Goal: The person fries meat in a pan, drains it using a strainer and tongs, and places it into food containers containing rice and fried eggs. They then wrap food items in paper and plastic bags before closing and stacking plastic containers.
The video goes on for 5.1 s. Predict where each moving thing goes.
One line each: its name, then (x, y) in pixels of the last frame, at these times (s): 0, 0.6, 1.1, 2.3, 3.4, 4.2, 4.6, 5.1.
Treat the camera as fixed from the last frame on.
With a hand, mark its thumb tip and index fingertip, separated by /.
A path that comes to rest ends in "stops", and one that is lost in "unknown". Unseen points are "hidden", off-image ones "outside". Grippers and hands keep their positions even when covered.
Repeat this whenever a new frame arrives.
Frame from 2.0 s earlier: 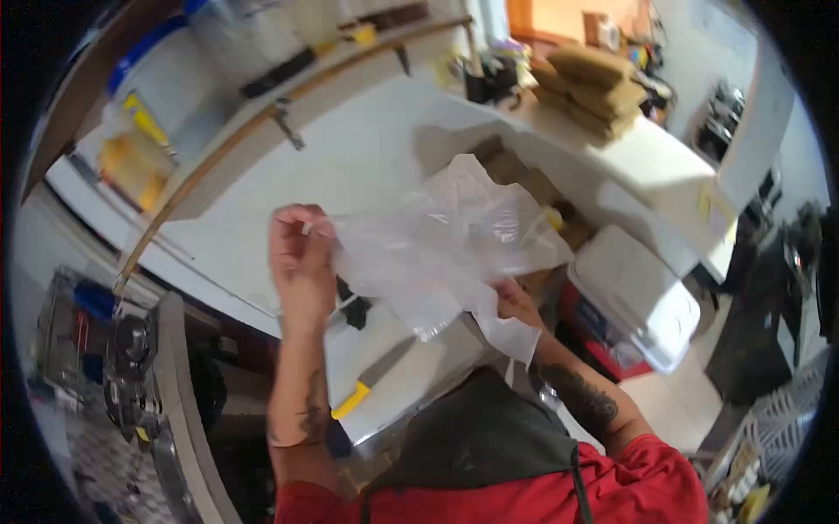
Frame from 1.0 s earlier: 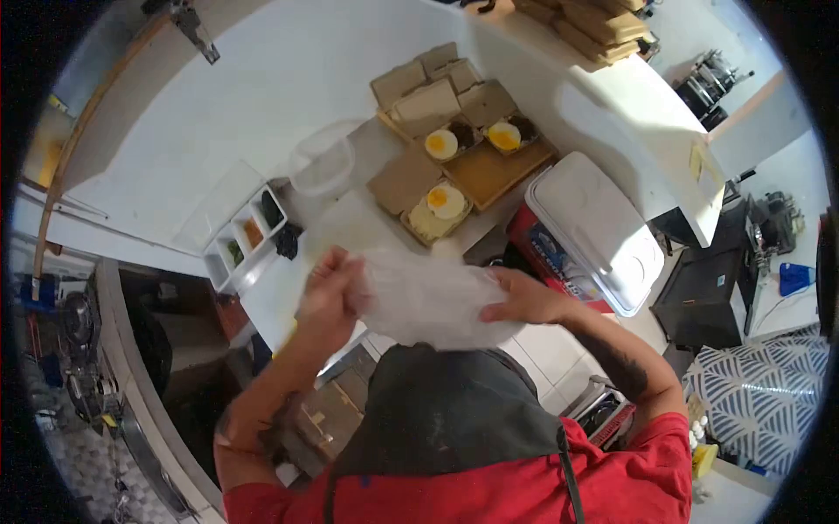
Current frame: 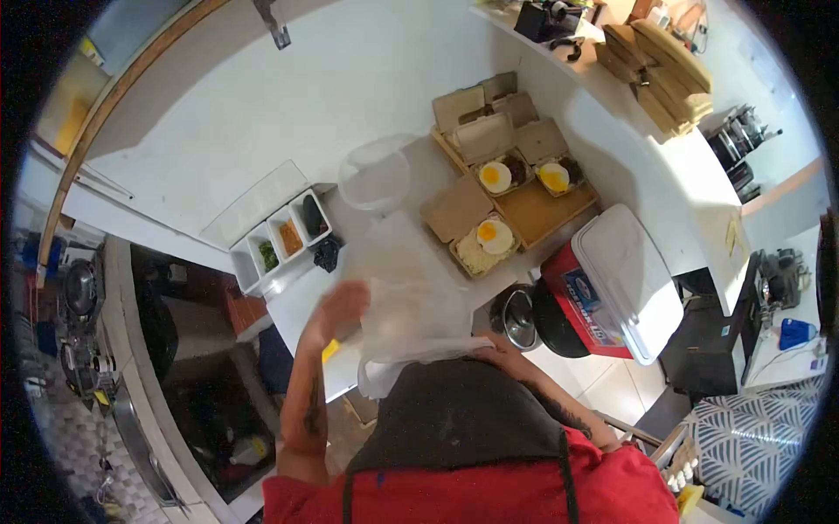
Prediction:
large translucent white plastic bag: (412, 312) (406, 302) (362, 186) hidden hidden hidden hidden hidden
left hand: (351, 295)/(364, 288) (414, 256)/(421, 235) (337, 169)/(341, 137) (447, 434)/(446, 424) outside outside outside outside
right hand: (473, 353)/(470, 347) (463, 317)/(457, 316) (639, 476)/(596, 415) outside outside outside outside outside

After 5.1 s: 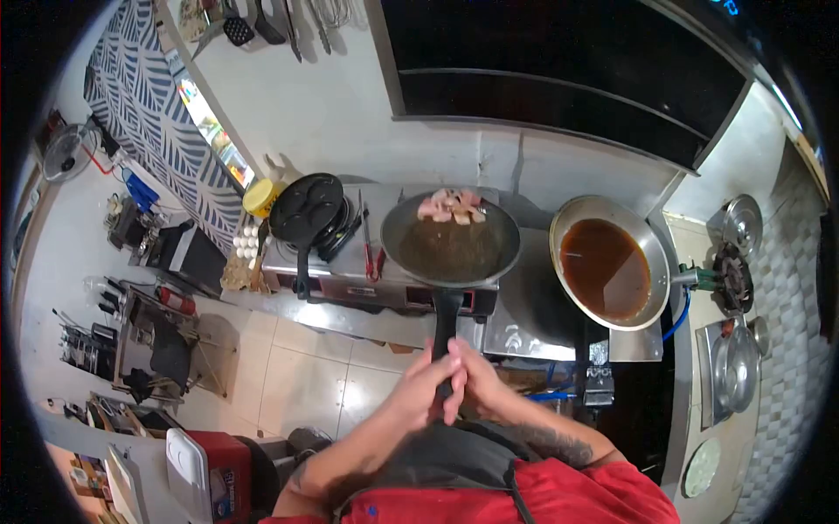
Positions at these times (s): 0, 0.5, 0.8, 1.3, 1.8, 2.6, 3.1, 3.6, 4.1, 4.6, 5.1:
black frying pan with meat: (451, 238) (451, 224) (446, 225) (433, 228) (419, 231) hidden hidden hidden hidden hidden hidden
left hand: (456, 348)/(462, 361) (455, 320)/(458, 318) (435, 325)/(450, 336) (336, 477)/(347, 485) (353, 517)/(354, 515) outside unknown
right hand: (458, 329)/(437, 339) (456, 309)/(445, 319) (450, 321)/(443, 326) (440, 314)/(433, 318) (421, 386)/(421, 394) (288, 462)/(292, 461) unknown

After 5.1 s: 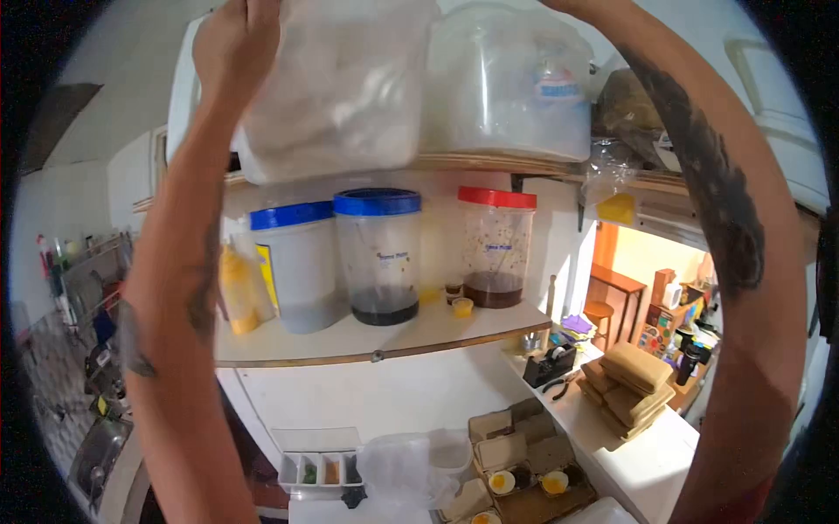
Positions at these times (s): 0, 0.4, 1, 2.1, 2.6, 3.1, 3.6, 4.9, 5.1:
clear plastic bin of white bags: (334, 89) (369, 125) (364, 71) hidden hidden hidden hidden hidden hidden
blue packet of clear plastic bags: hidden (295, 19) outside (493, 513) outside (474, 499) outside outside outside
left hand: outside/(264, 8) (296, 37)/(294, 61) outside (490, 520)/(499, 494) outside/(477, 517) outside/(440, 504) outside outside/(388, 515) outside/(397, 510)

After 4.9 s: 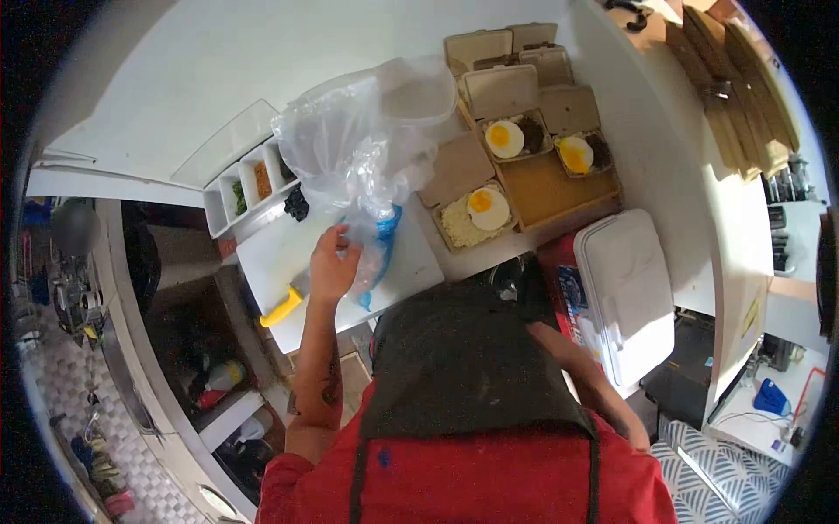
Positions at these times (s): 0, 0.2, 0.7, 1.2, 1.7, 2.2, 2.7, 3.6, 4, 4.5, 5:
large translucent white plastic bag: (334, 138) (334, 138) (312, 187) (337, 217) stops
blue packet of clear plastic bags: (375, 249) (375, 250) (402, 242) (444, 322) (458, 317) (444, 278) (415, 242) (345, 135) stops
small clear plastic bag: hidden hidden hidden hidden hidden hidden hidden (489, 233) (604, 265) (624, 397) (605, 449)
left hand: (359, 248)/(345, 226) (361, 246)/(353, 218) (377, 284)/(375, 269) (424, 370)/(423, 364) (442, 347)/(457, 310) (416, 331)/(424, 317) (383, 237)/(377, 234) (466, 253)/(472, 211) (571, 204)/(580, 195) (621, 396)/(617, 389) (615, 442)/(607, 438)
right hand: (520, 338)/(515, 333) (570, 340)/(570, 346) (501, 277)/(500, 237) (455, 376)/(438, 342) (475, 362)/(460, 328) (454, 312)/(460, 276) (386, 290)/(367, 280) (524, 228)/(508, 232) (631, 310)/(627, 304) (625, 408)/(636, 398) (602, 461)/(600, 459)

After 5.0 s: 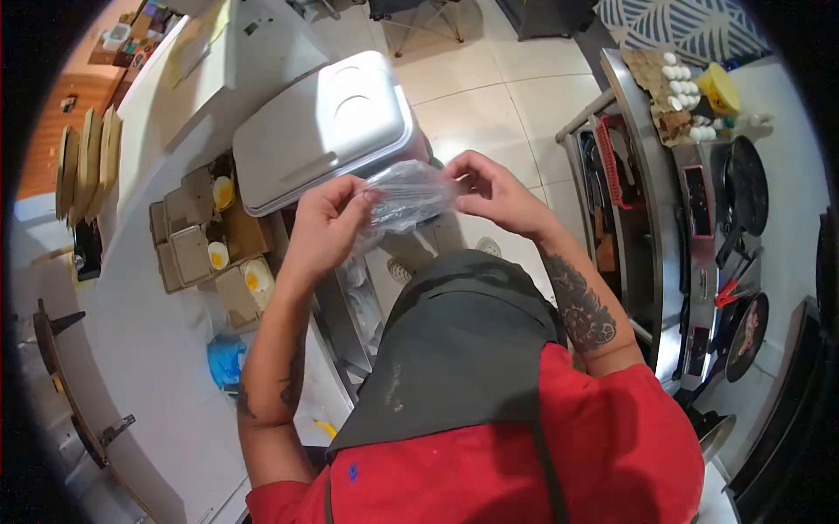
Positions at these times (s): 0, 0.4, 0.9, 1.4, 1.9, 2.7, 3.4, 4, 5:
small clear plastic bag: (406, 199) (463, 208) (443, 203) (449, 198) (548, 231) (461, 163) (356, 38) hidden hidden
white lid of red cooler: (324, 131) (324, 131) (324, 131) (324, 131) (324, 131) (314, 132) (340, 34) (316, 46) (318, 47)
green measuring cup: hidden hidden hidden hidden hidden hidden (335, 97) (358, 116) (320, 137)
left hand: (376, 194)/(378, 204) (421, 199)/(423, 212) (395, 188)/(406, 192) (380, 183)/(364, 173) (511, 221)/(510, 226) (276, 188)/(289, 187) (290, 154)/(296, 148) (357, 151)/(356, 153) (344, 161)/(339, 170)
right hand: (453, 189)/(450, 193) (533, 163)/(515, 170) (491, 201)/(472, 207) (497, 215)/(492, 207) (552, 248)/(545, 232) (450, 157)/(454, 140) (315, 21)/(330, 6) (327, 27)/(338, 13) (328, 33)/(332, 18)

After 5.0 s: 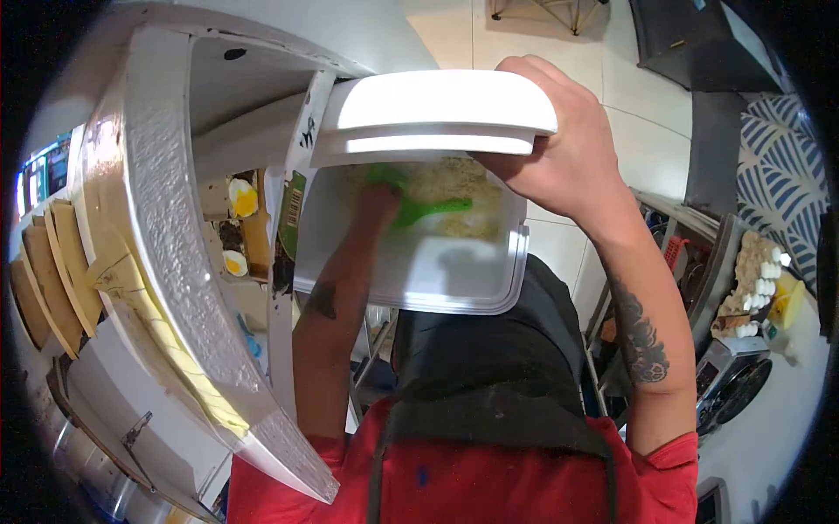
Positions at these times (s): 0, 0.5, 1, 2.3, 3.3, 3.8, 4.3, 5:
small clear plastic bag: hidden hidden hidden (547, 250) (391, 300) (385, 338) (426, 307) (412, 287)
white lid of red cooler: (433, 111) (428, 114) (424, 115) (440, 198) (450, 264) stops
green measuring cup: (384, 177) (475, 172) (441, 178) (444, 295) (281, 364) (326, 357) (363, 331) (383, 423)
left hand: (404, 189)/(394, 191) (490, 212)/(485, 203) (456, 193)/(465, 174) (436, 294)/(450, 263) (302, 337)/(296, 296) (334, 322)/(333, 288) (400, 301)/(384, 275) (376, 304)/(355, 272)
right hand: (475, 143)/(494, 101) (472, 141)/(491, 102) (469, 137)/(488, 100) (518, 179)/(562, 115) (393, 319)/(424, 296) (373, 332)/(374, 296) (382, 324)/(384, 301) (416, 252)/(410, 243)

